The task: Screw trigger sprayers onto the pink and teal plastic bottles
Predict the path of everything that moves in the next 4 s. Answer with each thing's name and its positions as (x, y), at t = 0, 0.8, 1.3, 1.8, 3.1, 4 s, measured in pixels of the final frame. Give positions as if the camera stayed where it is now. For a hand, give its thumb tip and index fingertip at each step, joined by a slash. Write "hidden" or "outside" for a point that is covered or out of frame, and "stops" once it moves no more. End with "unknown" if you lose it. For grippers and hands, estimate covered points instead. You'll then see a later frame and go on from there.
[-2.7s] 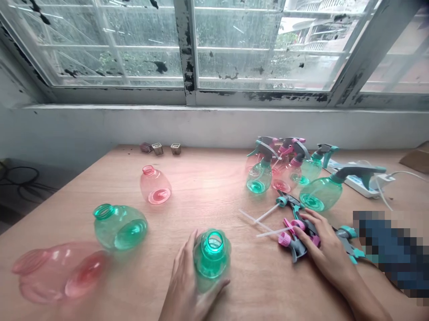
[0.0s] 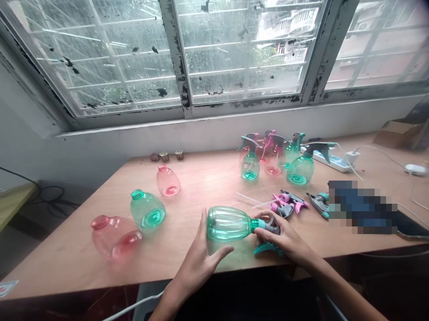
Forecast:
left hand: (228, 240)/(206, 208) (228, 244)/(211, 209) (229, 245)/(209, 209) (225, 241)/(209, 209) (231, 250)/(209, 209) (229, 247)/(209, 210)

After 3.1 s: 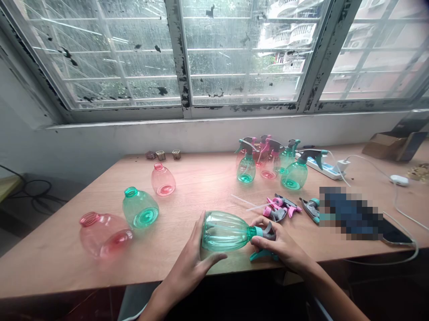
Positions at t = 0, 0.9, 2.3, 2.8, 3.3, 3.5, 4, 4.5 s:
left hand: (225, 252)/(204, 211) (222, 249)/(204, 211) (219, 244)/(206, 210) (219, 247)/(205, 212) (223, 250)/(208, 212) stops

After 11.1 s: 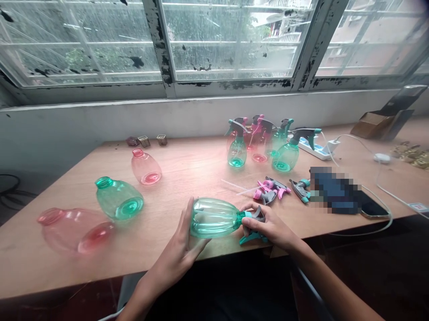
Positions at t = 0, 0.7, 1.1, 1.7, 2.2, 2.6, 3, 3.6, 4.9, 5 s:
left hand: (209, 237)/(192, 199) (211, 236)/(193, 199) (208, 233)/(195, 199) (210, 234)/(194, 199) (211, 234)/(198, 199) stops

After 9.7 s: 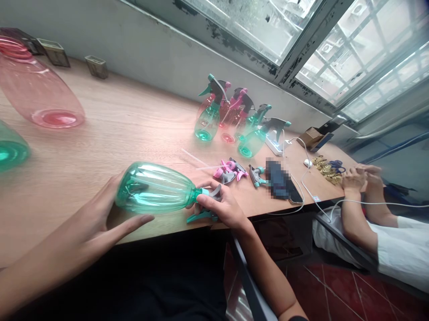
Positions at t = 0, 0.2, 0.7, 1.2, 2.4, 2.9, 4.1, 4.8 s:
left hand: (150, 215)/(138, 171) (150, 214)/(139, 170) (147, 216)/(136, 172) (150, 216)/(137, 170) (147, 215)/(130, 165) (146, 214)/(125, 159) (145, 214)/(130, 166) (147, 217)/(131, 166)

